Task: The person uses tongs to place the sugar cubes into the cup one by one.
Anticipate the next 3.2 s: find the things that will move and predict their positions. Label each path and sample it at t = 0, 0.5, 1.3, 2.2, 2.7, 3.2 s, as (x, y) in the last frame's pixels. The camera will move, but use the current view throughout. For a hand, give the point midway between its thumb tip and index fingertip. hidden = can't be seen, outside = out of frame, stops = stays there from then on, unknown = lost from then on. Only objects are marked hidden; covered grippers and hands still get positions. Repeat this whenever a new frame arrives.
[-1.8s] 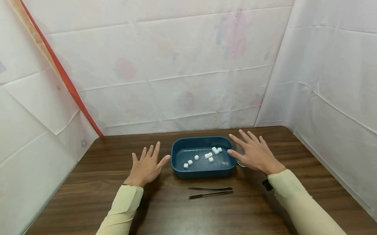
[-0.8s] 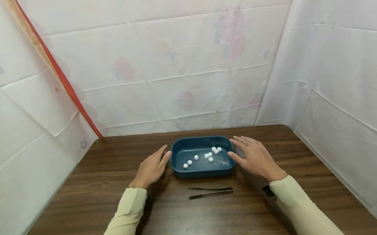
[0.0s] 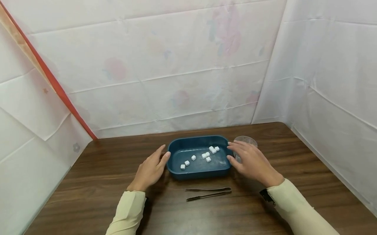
left hand: (162, 149) (165, 152) (167, 153) (169, 151) stops
right hand: (223, 153) (221, 157) (214, 171) (212, 190) (210, 193) (211, 193)

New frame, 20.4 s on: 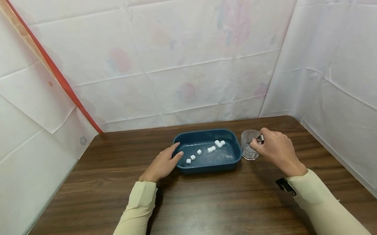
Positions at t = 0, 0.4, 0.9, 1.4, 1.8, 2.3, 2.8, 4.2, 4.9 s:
metal tongs: (256, 142) (256, 141) (255, 138) (257, 133) (254, 129) (248, 131) (240, 136) (234, 144) (233, 145)
right hand: (257, 142) (257, 142) (256, 140) (258, 134) (255, 131) (249, 134) (240, 139) (230, 147) (228, 148)

